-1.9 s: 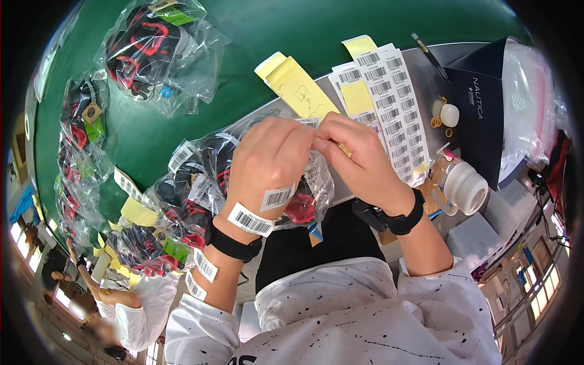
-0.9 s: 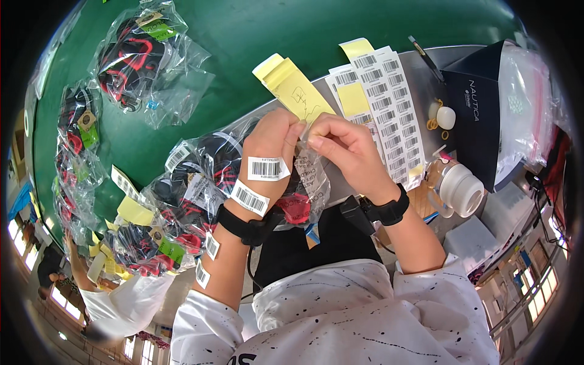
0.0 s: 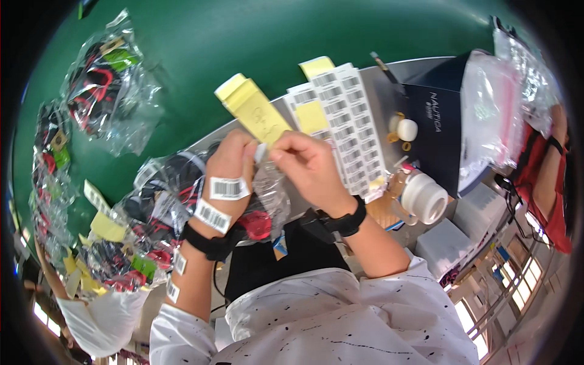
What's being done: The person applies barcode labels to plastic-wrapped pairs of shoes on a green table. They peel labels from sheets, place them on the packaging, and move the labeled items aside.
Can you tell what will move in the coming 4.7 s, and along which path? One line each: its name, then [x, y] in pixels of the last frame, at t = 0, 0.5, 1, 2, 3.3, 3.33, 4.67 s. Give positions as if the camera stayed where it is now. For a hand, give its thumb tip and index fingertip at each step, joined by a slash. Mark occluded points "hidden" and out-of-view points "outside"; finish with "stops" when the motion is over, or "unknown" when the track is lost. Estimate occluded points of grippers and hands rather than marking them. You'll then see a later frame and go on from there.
bagged pair of black and red shoes: [242, 193] [232, 197] [232, 196] [226, 194] [228, 197] [228, 198] [220, 191]
white barcode label: [260, 152] [257, 149] [254, 149] [249, 148] [232, 150] [232, 151] [452, 133]
left hand: [252, 144]/[252, 146] [248, 135]/[247, 145] [261, 142]/[255, 147] [237, 133]/[241, 151] [208, 139]/[223, 147] [208, 139]/[222, 147] [295, 137]/[309, 135]
right hand: [273, 154]/[275, 158] [273, 156]/[276, 157] [268, 149]/[274, 154] [272, 149]/[275, 154] [278, 149]/[281, 157] [278, 148]/[282, 157] [463, 152]/[464, 145]

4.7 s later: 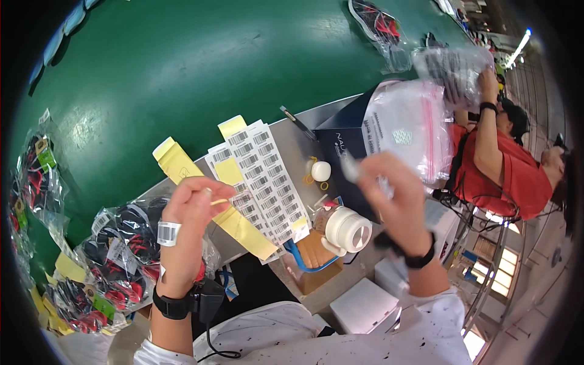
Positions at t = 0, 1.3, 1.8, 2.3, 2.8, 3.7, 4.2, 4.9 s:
white barcode label: [349, 166] [362, 115] stops
sheet of barcode labels: [269, 178] [266, 175] [268, 170] [281, 163] stops
white barcode label: hidden hidden hidden [243, 190] [243, 190] [244, 190] [262, 194] [219, 134]
left hand: [203, 190]/[219, 187] [227, 268]/[227, 264] [241, 222]/[238, 206] [245, 206]/[238, 167] [245, 207]/[239, 168] unknown
right hand: [364, 180]/[363, 174] [248, 235]/[254, 212] [258, 197]/[250, 178] [255, 192]/[253, 179] [252, 189]/[253, 184] [256, 190]/[256, 183] [272, 197]/[274, 196] [208, 204]/[224, 156]

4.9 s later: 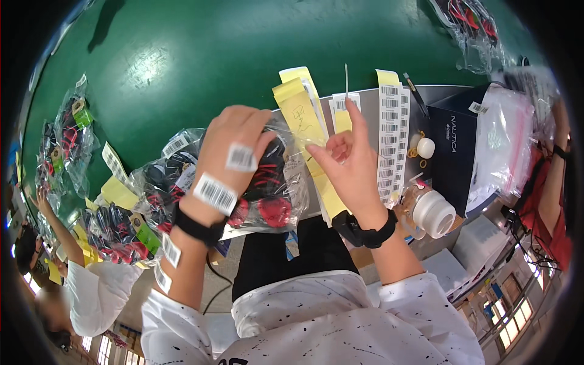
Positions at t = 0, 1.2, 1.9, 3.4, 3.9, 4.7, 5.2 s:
bagged pair of black and red shoes: [258, 178] [264, 177] [246, 176] [156, 65] stops
bagged pair of black and red shoes: [171, 187] [171, 187] [171, 187] [181, 197] [173, 200] [189, 196] [189, 192]
white barcode label: [176, 144] [176, 144] [176, 144] [184, 141] [190, 144] [202, 149] [202, 139]
white barcode label: [347, 80] [304, 129] [296, 136] hidden hidden hidden hidden
left hand: [269, 135]/[268, 121] [275, 119]/[266, 119] [240, 237]/[236, 225] [180, 148]/[178, 143] [177, 164]/[172, 159] [200, 150]/[199, 125] [186, 144]/[189, 145]
right hand: [317, 148]/[346, 104] [318, 128]/[326, 123] [303, 193]/[301, 165] [198, 147]/[200, 151] [187, 157]/[193, 165] [218, 140]/[222, 144] [220, 119]/[225, 122]

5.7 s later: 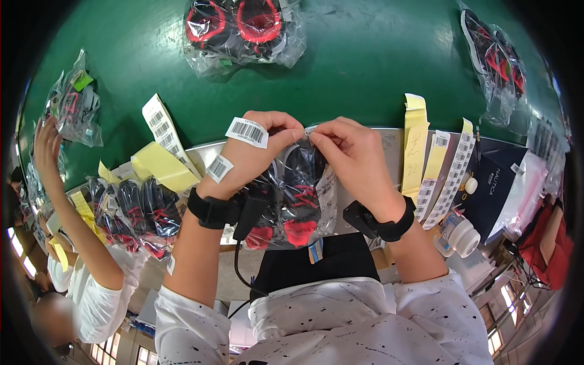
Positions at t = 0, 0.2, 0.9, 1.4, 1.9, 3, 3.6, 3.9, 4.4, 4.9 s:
bagged pair of black and red shoes: [285, 192] [289, 195] [289, 198] [291, 198] [304, 193] [319, 198] stops
white barcode label: [320, 133] [318, 133] [314, 135] [312, 142] [314, 131] [331, 147] [331, 148] [334, 148] [335, 147] [349, 141]
left hand: [298, 134]/[298, 137] [300, 141]/[302, 141] [297, 135]/[300, 137] [291, 140]/[296, 141] [277, 119]/[277, 109] [321, 167]/[333, 159] [320, 166]/[325, 159] [323, 163]/[331, 159] [324, 157]/[327, 153] [339, 149]/[333, 143]
right hand: [318, 138]/[320, 135] [316, 140]/[318, 139] [316, 151]/[322, 147] [330, 153]/[324, 150] [336, 145]/[328, 151] [343, 169]/[339, 168] [344, 171]/[337, 171] [342, 170]/[339, 167] [343, 166]/[339, 166] [352, 152]/[345, 155]

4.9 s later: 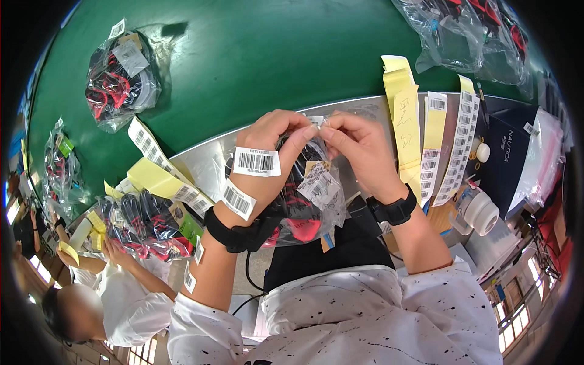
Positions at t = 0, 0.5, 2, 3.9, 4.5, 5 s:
bagged pair of black and red shoes: [290, 190] [293, 190] [282, 181] [275, 180] stops
white barcode label: [315, 121] [309, 124] [214, 107] [522, 147] stops
left hand: [307, 132]/[300, 126] [304, 118]/[296, 121] [197, 104]/[209, 106] [421, 127]/[423, 93] [418, 114]/[423, 100] [418, 120]/[427, 105]
right hand: [324, 132]/[318, 136] [326, 133]/[320, 137] [324, 124]/[321, 128] [451, 129]/[450, 123] [432, 130]/[437, 115] [434, 119]/[438, 105]

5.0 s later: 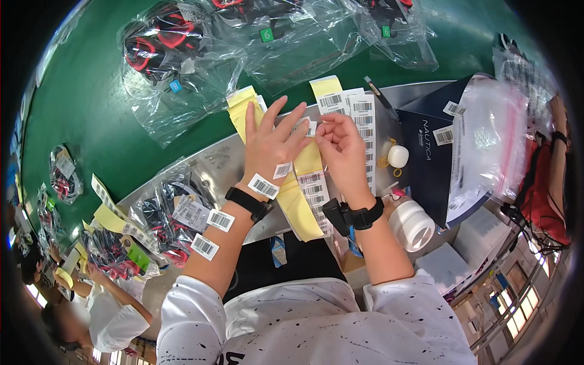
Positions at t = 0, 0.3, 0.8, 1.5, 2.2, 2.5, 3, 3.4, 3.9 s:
bagged pair of black and red shoes: [175, 214] [175, 214] [175, 214] [175, 214] [175, 214] [175, 214] [192, 217] [198, 216] [201, 215]
white barcode label: [311, 128] [313, 131] [310, 129] [308, 121] [220, 150] [182, 166] [188, 161] [187, 164] [190, 166]
left hand: [302, 141]/[306, 123] [305, 143]/[308, 128] [301, 146]/[304, 136] [296, 130]/[299, 126] [200, 192]/[214, 258] [160, 230]/[194, 249] [162, 182]/[158, 172] [169, 164]/[169, 156] [184, 167]/[183, 150]
right hand: [319, 135]/[322, 118] [317, 136]/[322, 119] [316, 140]/[317, 120] [318, 143]/[317, 118] [202, 201]/[200, 197] [215, 153]/[209, 149] [205, 149]/[203, 145] [198, 153]/[201, 150] [211, 157]/[217, 137]

